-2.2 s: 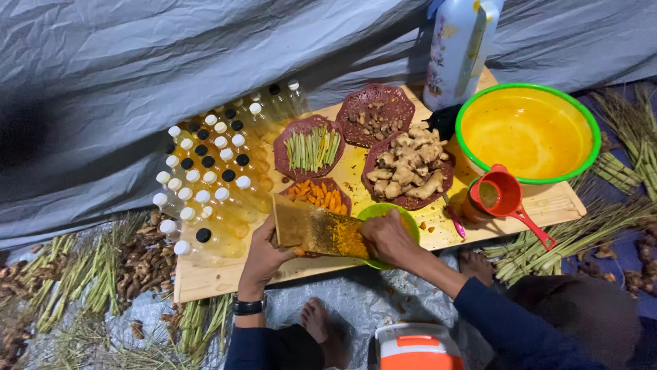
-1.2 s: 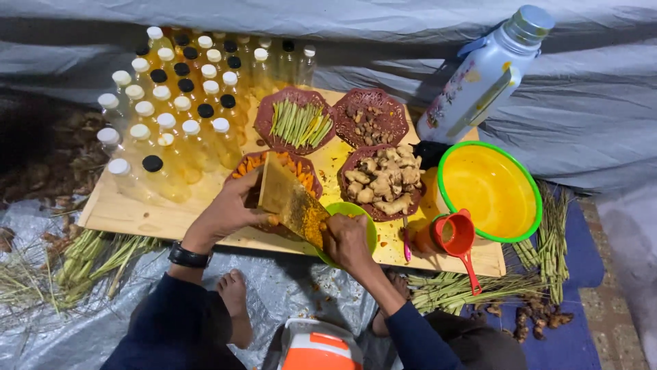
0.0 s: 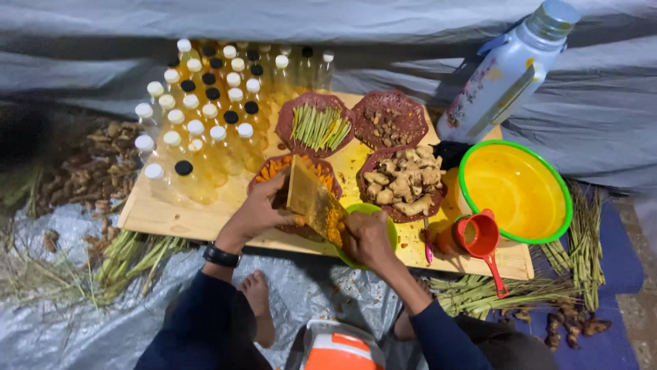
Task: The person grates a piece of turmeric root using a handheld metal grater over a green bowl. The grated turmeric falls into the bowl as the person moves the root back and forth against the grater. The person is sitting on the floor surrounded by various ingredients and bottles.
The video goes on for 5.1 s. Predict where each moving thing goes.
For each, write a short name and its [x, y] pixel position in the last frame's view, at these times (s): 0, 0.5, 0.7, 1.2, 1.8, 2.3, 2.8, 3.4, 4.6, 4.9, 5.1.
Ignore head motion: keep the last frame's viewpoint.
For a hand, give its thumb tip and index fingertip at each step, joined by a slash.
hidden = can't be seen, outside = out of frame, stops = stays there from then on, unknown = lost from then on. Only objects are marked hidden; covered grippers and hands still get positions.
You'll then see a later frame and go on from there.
small piece of turmeric root: hidden hidden hidden hidden hidden hidden [386, 225] [357, 233] hidden hidden hidden
right hand: [345, 230]/[350, 235] [344, 232]/[352, 236] [356, 231]/[363, 236] [354, 227]/[355, 230] [349, 229]/[350, 231] [351, 236]/[355, 238] [381, 223]/[378, 222] [353, 232]/[352, 227] [369, 248]/[373, 245] [372, 248]/[374, 242] [375, 245]/[376, 242]

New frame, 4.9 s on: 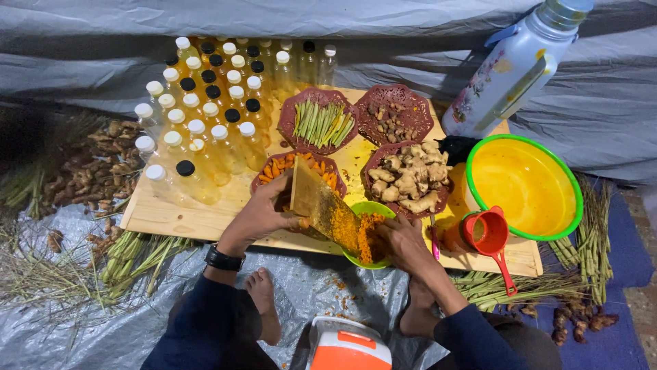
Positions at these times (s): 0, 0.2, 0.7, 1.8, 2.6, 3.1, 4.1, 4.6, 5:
right hand: [378, 246]/[379, 240] [380, 243]/[381, 240] [371, 246]/[376, 241] [353, 230]/[353, 227] [357, 233]/[355, 231] [355, 232]/[353, 232] [354, 227]/[354, 224] [358, 232]/[358, 233] [359, 229]/[357, 226]

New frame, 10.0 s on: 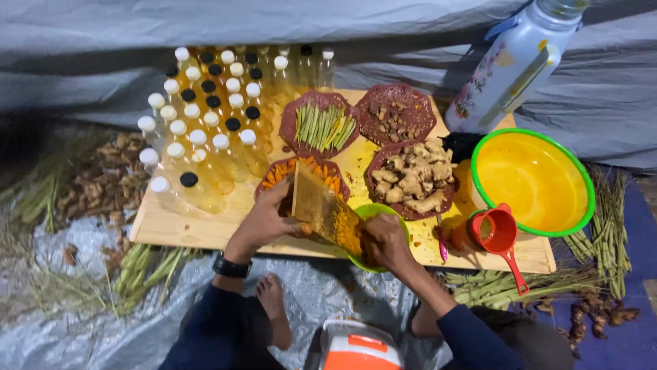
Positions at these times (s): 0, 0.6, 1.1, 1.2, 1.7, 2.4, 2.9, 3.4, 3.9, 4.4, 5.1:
right hand: [368, 239]/[365, 237] [366, 234]/[366, 235] [367, 228]/[361, 224] [370, 239]/[366, 232] [364, 227]/[360, 223] [367, 228]/[366, 225] [357, 234]/[354, 233] [364, 236]/[358, 227] [362, 229]/[356, 225] [357, 231]/[358, 229] [355, 224]/[356, 223]

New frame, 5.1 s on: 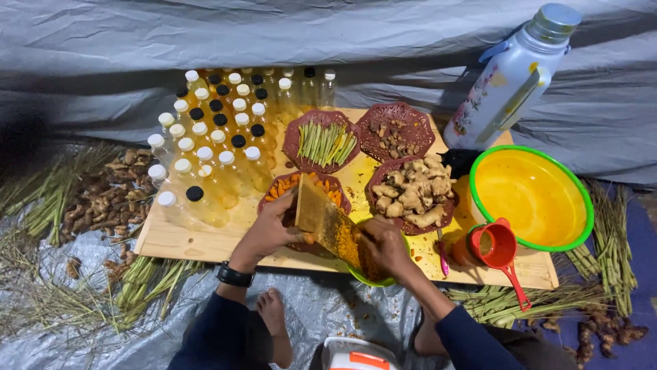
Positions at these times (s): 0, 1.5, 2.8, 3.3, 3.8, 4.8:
flat metal grater with wooden frame: [326, 220] [340, 220] [343, 223] [345, 216] [356, 223] [372, 233]
small piece of turmeric root: hidden [402, 251] hidden [417, 225] [425, 234] [434, 265]
left hand: [318, 239]/[319, 201] [327, 233]/[325, 199] [336, 233]/[334, 194] [342, 228]/[341, 187] [351, 226]/[354, 198] [374, 238]/[370, 194]
right hand: [356, 237]/[357, 235] [397, 249]/[399, 244] [417, 246]/[412, 239] [415, 224]/[413, 216] [424, 233]/[420, 224] [438, 257]/[433, 252]

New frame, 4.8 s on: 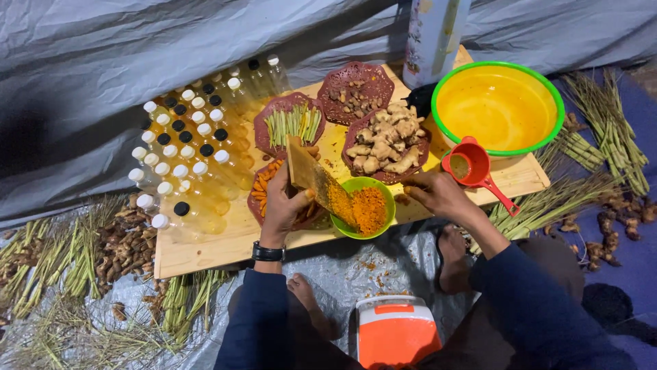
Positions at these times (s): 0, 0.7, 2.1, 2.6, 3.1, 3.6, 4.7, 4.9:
flat metal grater with wooden frame: [319, 184] [318, 175] [313, 179] [310, 177] [307, 175] [306, 177] [305, 183] [300, 185]
left hand: [318, 187]/[309, 151] [316, 185]/[307, 146] [311, 190]/[299, 144] [310, 192]/[298, 146] [307, 188]/[299, 146] [306, 189]/[295, 146] [302, 189]/[292, 147] [286, 192]/[285, 147]
right hand: [403, 190]/[399, 187] [384, 200]/[374, 198] [374, 203]/[366, 196] [381, 198]/[375, 192] [372, 200]/[363, 193] [380, 210]/[383, 206] [364, 197]/[359, 192] [360, 192]/[352, 188]

